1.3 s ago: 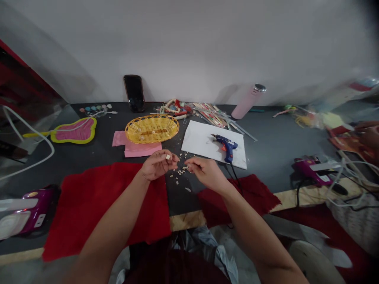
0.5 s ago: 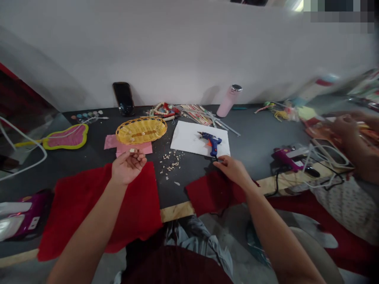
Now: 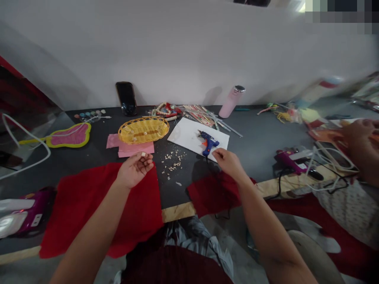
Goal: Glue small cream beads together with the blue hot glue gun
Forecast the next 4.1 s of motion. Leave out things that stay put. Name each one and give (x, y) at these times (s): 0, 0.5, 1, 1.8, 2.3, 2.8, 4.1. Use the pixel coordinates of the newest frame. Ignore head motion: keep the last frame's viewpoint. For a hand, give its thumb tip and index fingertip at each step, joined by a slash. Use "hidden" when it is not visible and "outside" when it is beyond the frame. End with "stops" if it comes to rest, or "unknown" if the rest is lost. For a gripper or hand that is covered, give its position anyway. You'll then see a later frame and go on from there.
small cream bead cluster: (143, 155) (152, 152) (172, 164) (172, 164) (155, 150) (151, 149) (162, 154)
left hand: (143, 155)/(145, 155) (152, 153)/(154, 153) (172, 164)/(172, 165) (172, 163)/(172, 164) (154, 151)/(156, 151) (151, 149)/(152, 150) (161, 155)/(162, 156)
right hand: (212, 153)/(211, 155) (191, 146)/(187, 145) (176, 169)/(169, 158) (173, 167)/(169, 161) (182, 156)/(174, 157) (173, 161)/(170, 161) (174, 158)/(171, 160)

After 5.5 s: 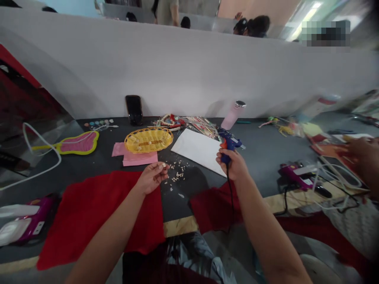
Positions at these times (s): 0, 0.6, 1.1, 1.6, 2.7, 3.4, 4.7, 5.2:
blue hot glue gun: (230, 142) (191, 158) (189, 158) (188, 158) (186, 157) (185, 156) (210, 143) (203, 143)
right hand: (222, 150)/(219, 148) (197, 169)/(188, 172) (195, 171)/(188, 173) (194, 171)/(187, 174) (193, 171)/(188, 174) (193, 170)/(188, 173) (212, 145)/(209, 150) (203, 153)/(201, 152)

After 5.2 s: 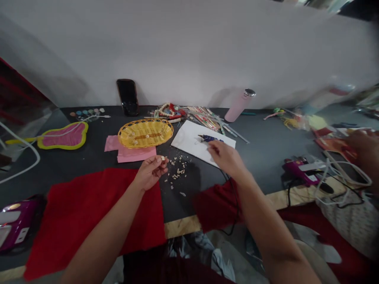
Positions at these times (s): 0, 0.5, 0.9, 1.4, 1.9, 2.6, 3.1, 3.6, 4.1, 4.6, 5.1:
small cream bead cluster: (163, 158) (166, 160) (169, 163) (172, 167) stops
left hand: (162, 160)/(163, 161) (165, 162)/(167, 162) (169, 165)/(170, 165) (172, 167)/(173, 168) stops
right hand: (207, 149)/(205, 148) (185, 162)/(183, 163) (182, 160)/(180, 162) (178, 167)/(176, 168) (179, 167)/(176, 168) (178, 170)/(175, 165) (176, 171)/(172, 167) stops

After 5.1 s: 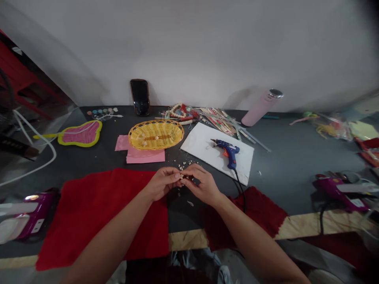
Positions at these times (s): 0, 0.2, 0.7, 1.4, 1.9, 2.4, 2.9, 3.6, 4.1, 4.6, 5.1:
blue hot glue gun: (229, 150) (229, 150) (229, 150) (229, 150) (229, 150) (233, 149) (226, 151) (208, 167) stops
small cream bead cluster: (181, 176) (181, 177) (181, 176) (169, 163) (171, 165) (172, 167) stops
left hand: (181, 175)/(182, 177) (182, 176)/(182, 179) (181, 175)/(182, 175) (168, 164)/(169, 164) (171, 166)/(172, 167) (171, 167)/(173, 167) stops
right hand: (184, 181)/(179, 174) (184, 180)/(179, 175) (185, 178)/(180, 170) (200, 168)/(196, 165) (255, 156)/(257, 170) (231, 156)/(237, 163) (224, 167)/(216, 161) (213, 179)/(203, 181) (212, 180)/(205, 183) stops

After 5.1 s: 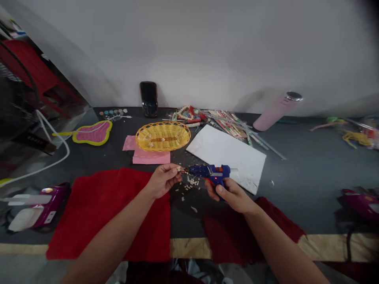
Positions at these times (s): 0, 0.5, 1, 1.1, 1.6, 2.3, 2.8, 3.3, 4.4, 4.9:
blue hot glue gun: (214, 173) (213, 173) (240, 152) (241, 152) (237, 155) stops
small cream bead cluster: (179, 168) (179, 168) (180, 168) (179, 167) (177, 166) (172, 162) (177, 166) (183, 173) stops
left hand: (178, 170)/(179, 169) (178, 169)/(180, 168) (178, 169)/(180, 169) (178, 169)/(180, 169) (176, 168)/(178, 167) (172, 165)/(173, 165) (174, 168)/(178, 167) (182, 175)/(184, 173) stops
right hand: (218, 187)/(210, 191) (220, 187)/(209, 189) (243, 155)/(235, 158) (241, 156)/(236, 157) (249, 159)/(250, 161) (193, 168)/(187, 163) (192, 166)/(189, 165) (190, 176)/(186, 176) (190, 178)/(187, 179) (190, 179)/(187, 179)

